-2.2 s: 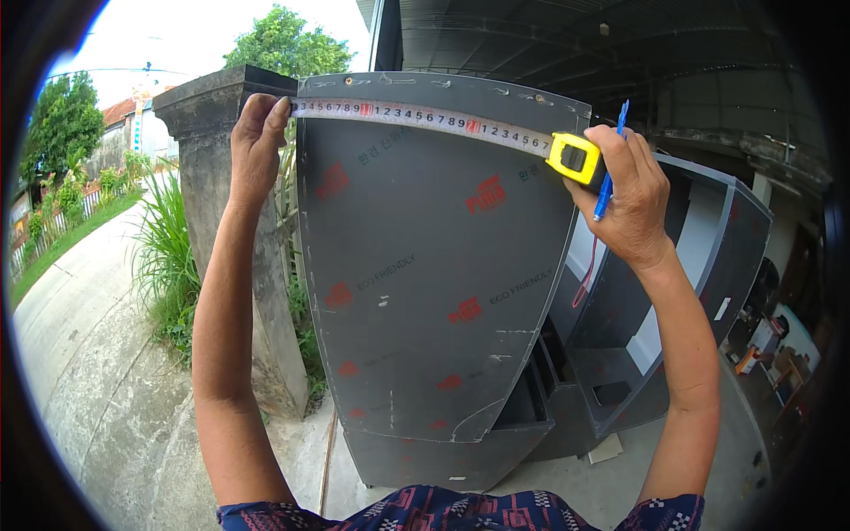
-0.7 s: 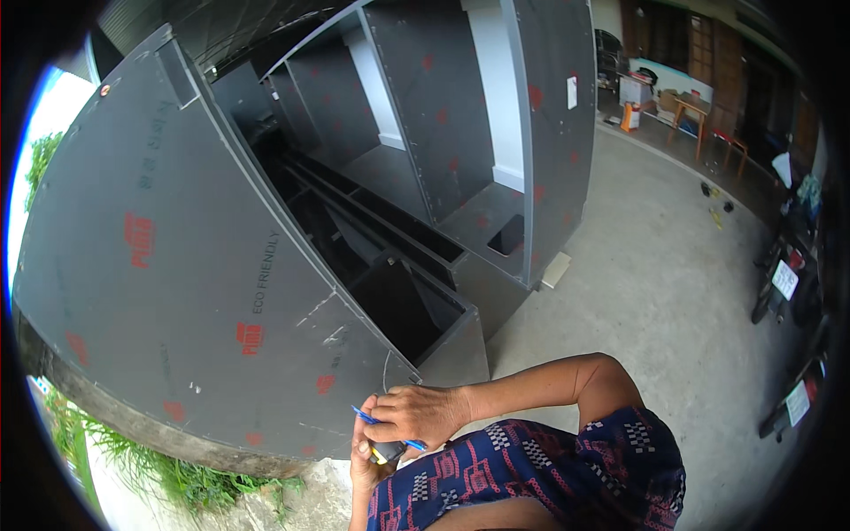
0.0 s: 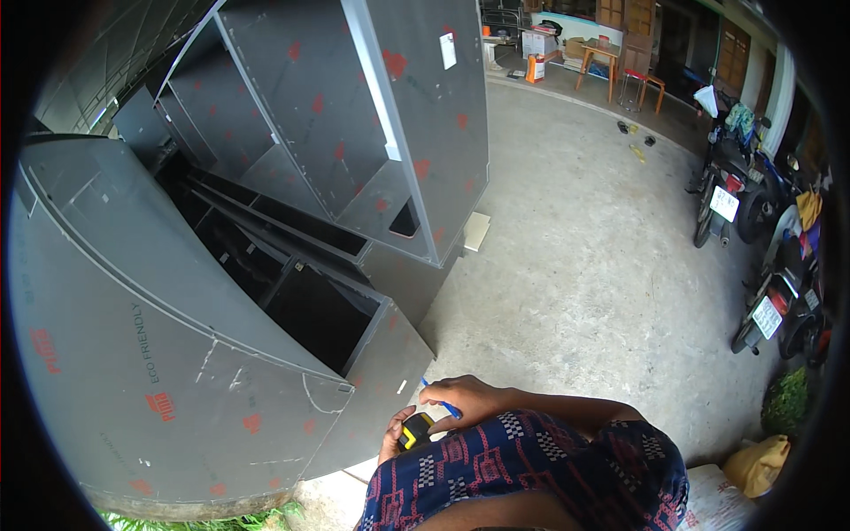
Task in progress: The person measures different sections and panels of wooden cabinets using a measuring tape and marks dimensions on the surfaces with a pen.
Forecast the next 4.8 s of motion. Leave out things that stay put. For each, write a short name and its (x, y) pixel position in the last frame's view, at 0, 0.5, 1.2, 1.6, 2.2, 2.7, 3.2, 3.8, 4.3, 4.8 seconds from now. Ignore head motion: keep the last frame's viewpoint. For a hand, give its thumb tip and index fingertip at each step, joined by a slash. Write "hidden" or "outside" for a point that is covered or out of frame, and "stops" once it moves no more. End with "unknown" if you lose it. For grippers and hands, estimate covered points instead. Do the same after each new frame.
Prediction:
yellow and black tape measure: (416, 430) (524, 369) (563, 308) (547, 241) (519, 215) (532, 210) (542, 206) (554, 205) hidden hidden
blue pen: (442, 401) (542, 348) (580, 293) (557, 226) (527, 199) (538, 195) (546, 191) (560, 192) hidden hidden
left hand: (398, 425)/(412, 410) (516, 363)/(506, 345) (551, 297)/(549, 296) (536, 231)/(540, 240) (502, 214)/(507, 218) (521, 226)/(527, 229) (551, 226)/(553, 226) (561, 218)/(561, 220) (568, 240)/(562, 240) (555, 220)/(549, 219)
right hand: (434, 430)/(427, 401) (534, 380)/(516, 348) (565, 319)/(564, 295) (545, 251)/(543, 236) (525, 223)/(511, 208) (541, 216)/(522, 206) (550, 210)/(533, 201) (559, 209)/(549, 201) unknown

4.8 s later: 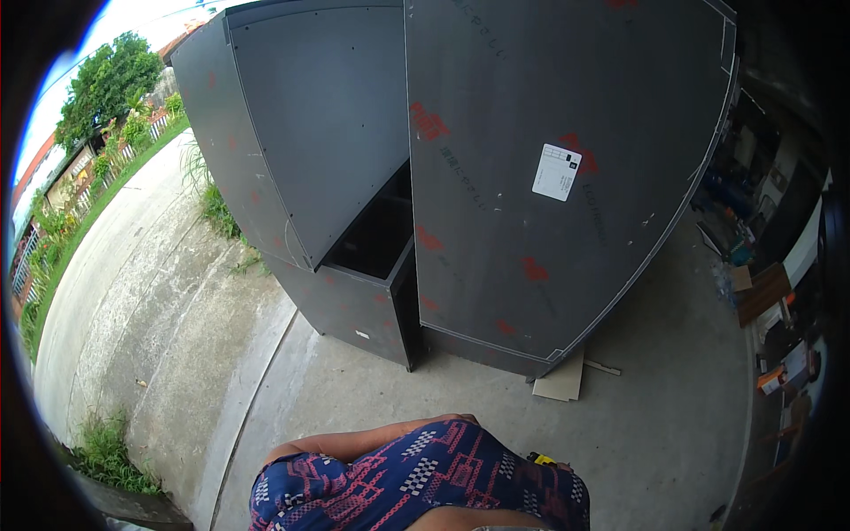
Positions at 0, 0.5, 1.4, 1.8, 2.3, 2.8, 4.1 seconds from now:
yellow and black tape measure: hidden hidden (623, 369) (618, 301) (615, 286) (611, 284) (634, 352)
blue pen: hidden hidden (638, 385) (643, 313) (641, 295) (636, 293) (654, 362)
left hand: (488, 444)/(497, 440) (528, 473)/(523, 475) (517, 493)/(519, 490) (531, 467)/(535, 461) (522, 468)/(529, 459) (517, 476)/(527, 467) (512, 507)/(523, 494)

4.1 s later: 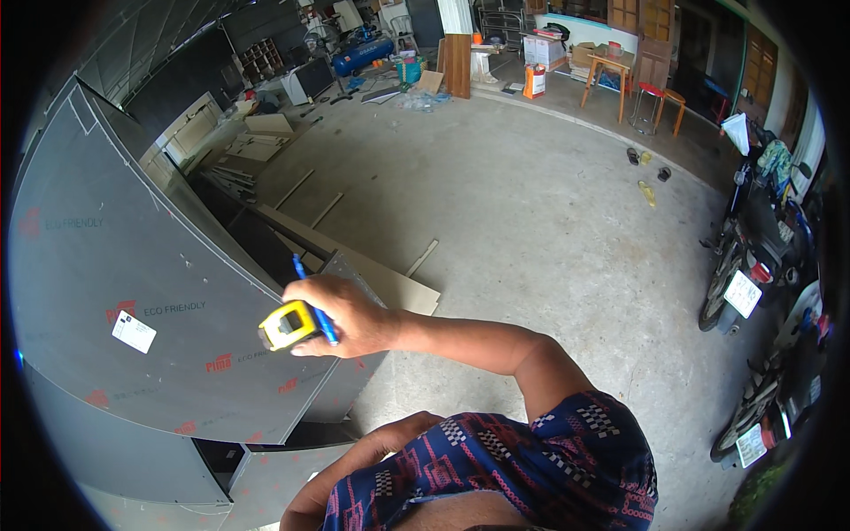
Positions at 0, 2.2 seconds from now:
yellow and black tape measure: (290, 325) (456, 192)
blue pen: (315, 300) (468, 181)
left hand: (452, 452)/(456, 427) (440, 112)/(445, 105)
right hand: (298, 350)/(290, 302) (457, 202)/(454, 184)

